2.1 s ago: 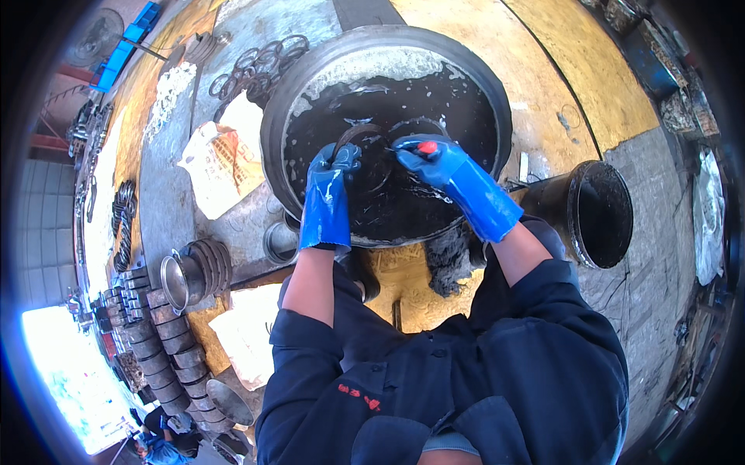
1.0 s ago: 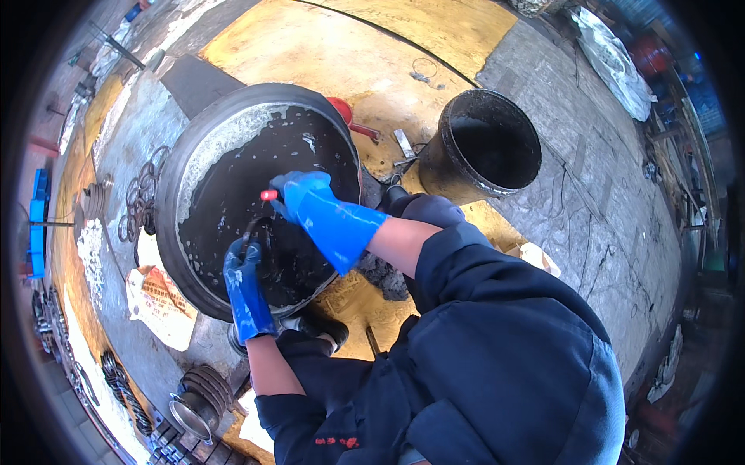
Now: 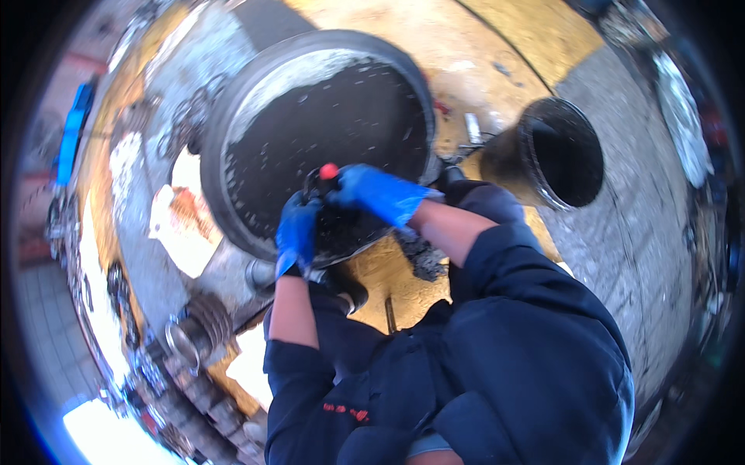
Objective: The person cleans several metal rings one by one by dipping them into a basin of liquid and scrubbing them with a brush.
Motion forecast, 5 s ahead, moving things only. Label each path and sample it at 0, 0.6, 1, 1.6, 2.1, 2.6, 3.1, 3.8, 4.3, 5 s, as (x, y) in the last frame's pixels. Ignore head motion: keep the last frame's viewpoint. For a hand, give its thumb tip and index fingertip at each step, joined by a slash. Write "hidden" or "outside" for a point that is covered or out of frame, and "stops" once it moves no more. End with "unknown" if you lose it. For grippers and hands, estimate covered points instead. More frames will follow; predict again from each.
paintbrush with red-tipped black handle: (326, 184) (319, 166) (356, 155) (360, 145) (353, 155) (326, 184) (308, 177) (353, 162) (331, 143) (328, 157)
dark metal ring: (326, 195) (311, 182) (300, 174) (304, 163) (287, 157) (329, 200) (305, 199) (294, 182) (302, 186) (298, 181)
left hand: (316, 200)/(319, 197) (313, 187)/(315, 174) (296, 187)/(293, 176) (294, 180)/(290, 168) (272, 178)/(269, 164) (312, 199)/(305, 172) (295, 194)/(298, 183) (280, 184)/(278, 171) (286, 181)/(286, 170) (294, 179)/(290, 166)
right hand: (327, 197)/(331, 188) (312, 172)/(305, 158) (344, 153)/(350, 154) (343, 150)/(345, 150) (337, 159)/(347, 159) (340, 187)/(337, 185) (306, 188)/(298, 179) (341, 165)/(348, 167) (323, 150)/(316, 140) (327, 170)/(325, 161)

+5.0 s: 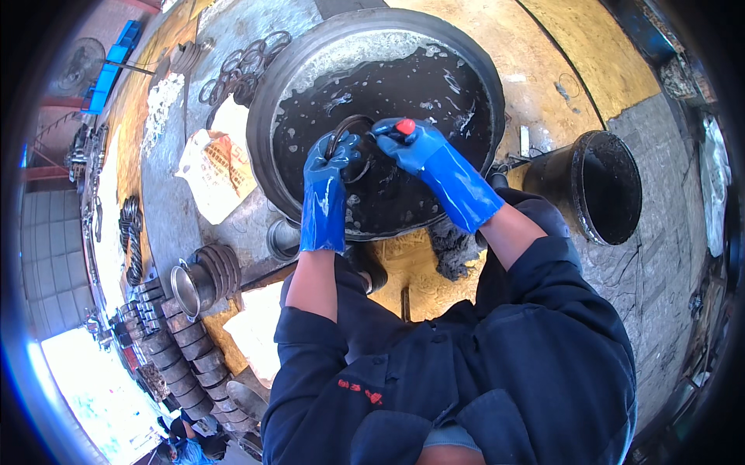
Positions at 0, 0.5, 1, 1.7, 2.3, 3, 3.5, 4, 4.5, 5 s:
paintbrush with red-tipped black handle: (388, 133) (388, 150) (390, 139) (389, 138) (403, 114) (414, 114) (439, 102) (452, 88) (446, 87) (437, 91)
dark metal ring: (352, 149) (365, 140) (351, 147) (354, 154) (357, 154) (337, 128) (352, 129) (388, 150) hidden hidden
left hand: (348, 146)/(346, 133) (352, 143)/(353, 129) (342, 146)/(340, 132) (331, 142)/(337, 133) (335, 143)/(342, 139) (361, 148)/(360, 140) (376, 166)/(376, 150) (400, 181)/(399, 177) (319, 114)/(311, 96) (356, 172)/(345, 152)
right hand: (384, 146)/(383, 136) (380, 142)/(377, 145) (389, 145)/(391, 130) (389, 145)/(388, 130) (395, 118)/(389, 111) (407, 113)/(406, 112) (442, 96)/(440, 95) (447, 84)/(446, 83) (434, 85)/(434, 84) (429, 90)/(428, 88)

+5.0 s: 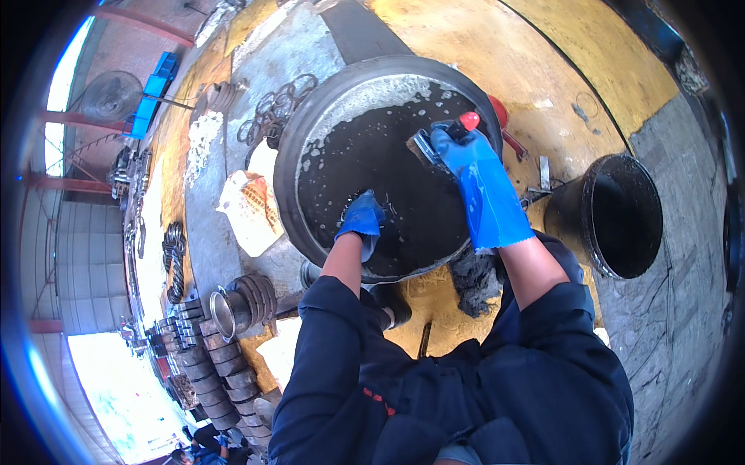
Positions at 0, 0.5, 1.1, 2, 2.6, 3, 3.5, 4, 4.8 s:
paintbrush with red-tipped black handle: (442, 135) (432, 134) (464, 113) (466, 106) (462, 110) (429, 141) (401, 164) (385, 173) (408, 168)
dark metal ring: hidden hidden hidden hidden hidden (394, 194) (381, 203) (363, 204) (368, 199)
left hand: (379, 213)/(369, 194) (410, 234)/(407, 227) (414, 193)/(407, 178) (427, 200)/(424, 194) (423, 202)/(423, 203) (377, 202)/(378, 198) (367, 210)/(368, 204) (346, 208)/(352, 205) (357, 201)/(360, 197)
right hand: (434, 135)/(434, 133) (431, 129)/(431, 127) (447, 109)/(448, 109) (457, 102)/(459, 105) (452, 104)/(455, 108) (414, 139)/(415, 145) (387, 167)/(384, 166) (374, 185)/(370, 173) (400, 176)/(402, 166)

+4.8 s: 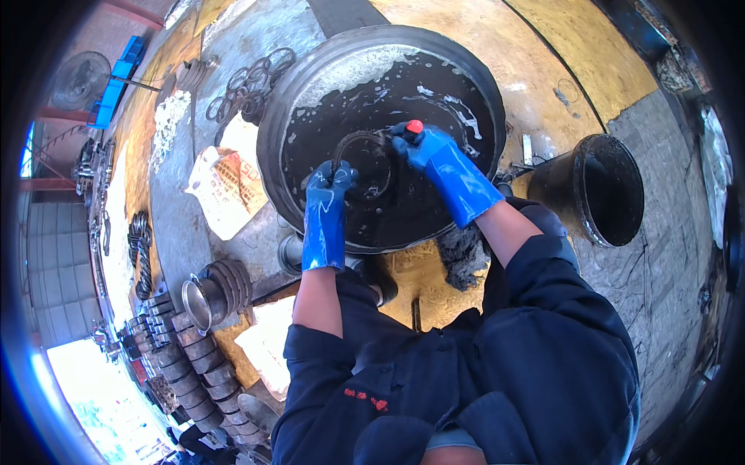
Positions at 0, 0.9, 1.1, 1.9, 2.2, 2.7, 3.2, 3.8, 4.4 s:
paintbrush with red-tipped black handle: (404, 136) (412, 148) (401, 173) (414, 132) (430, 143) (380, 153) (408, 160) (387, 166) (394, 174)
dark metal ring: (363, 166) (363, 154) (377, 175) (379, 173) (355, 161) (367, 180) (354, 164) (362, 173) (367, 165)
left hand: (353, 167)/(354, 164) (350, 168)/(333, 158) (374, 177)/(364, 155) (369, 177)/(366, 162) (338, 161)/(337, 151) (355, 167)/(356, 153) (341, 160)/(339, 152) (355, 163)/(354, 153) (358, 163)/(354, 150)
right hand: (397, 143)/(396, 134) (397, 162)/(403, 157) (400, 178)/(400, 165) (400, 126)/(397, 134) (426, 134)/(426, 147) (376, 156)/(370, 141) (397, 163)/(402, 166) (385, 163)/(371, 149) (391, 172)/(396, 178)

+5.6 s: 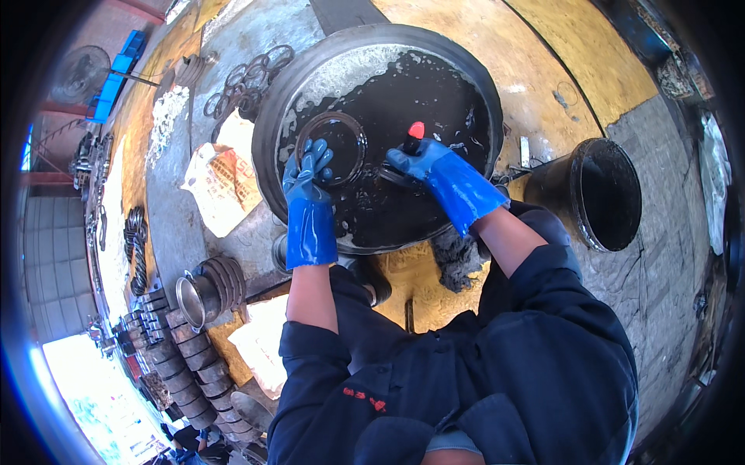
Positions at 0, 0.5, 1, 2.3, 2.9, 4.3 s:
paintbrush with red-tipped black handle: (405, 152) (399, 164) (400, 139) (395, 168) (392, 164) (405, 135)
dark metal ring: (331, 149) (371, 170) (355, 181) (364, 164) (358, 175) (378, 178)
left hand: (307, 156)/(308, 144) (359, 170)/(345, 142) (346, 172)/(349, 162) (353, 164)/(352, 151) (357, 167)/(355, 156) (366, 183)/(369, 175)
right hand: (386, 160)/(391, 164) (397, 166)/(396, 158) (392, 149)/(387, 139) (386, 169)/(386, 171) (384, 170)/(388, 157) (392, 133)/(388, 137)

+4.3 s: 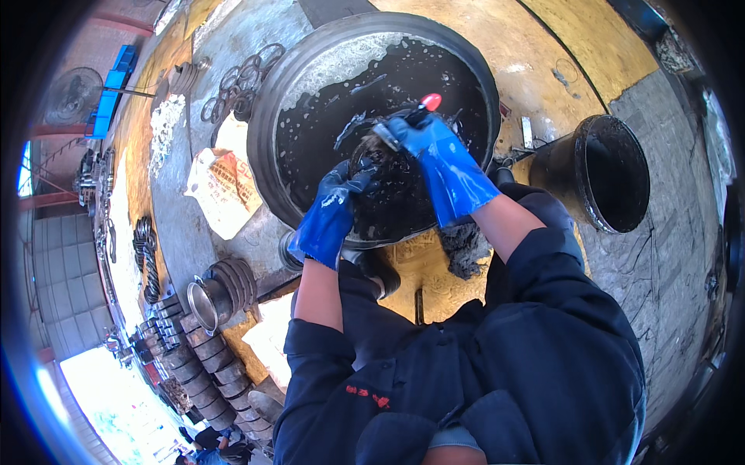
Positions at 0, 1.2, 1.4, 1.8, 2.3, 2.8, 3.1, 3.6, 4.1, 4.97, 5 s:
paintbrush with red-tipped black handle: (404, 123) (399, 154) (408, 133) (378, 153) (395, 159) (403, 145) (402, 139) (403, 141) (410, 141) (391, 148) (392, 148)
dark metal ring: (380, 169) (355, 162) (355, 162) (361, 167) (366, 154) (370, 150) (347, 144) (360, 145) (385, 164) (369, 140) (369, 139)
left hand: (367, 174)/(370, 166) (333, 164)/(342, 159) (336, 163)/(344, 160) (344, 160)/(347, 159) (352, 162)/(350, 153) (359, 160)/(353, 152) (338, 154)/(335, 148) (341, 155)/(325, 140) (361, 173)/(354, 164) (350, 157)/(347, 158) (350, 157)/(348, 158)
right hand: (390, 122)/(386, 126) (388, 161)/(393, 159) (403, 133)/(407, 126) (383, 152)/(365, 133) (382, 163)/(386, 160) (390, 158)/(394, 156) (390, 141)/(387, 146) (388, 152)/(388, 143) (405, 145)/(410, 134) (388, 140)/(379, 145) (388, 141)/(381, 146)

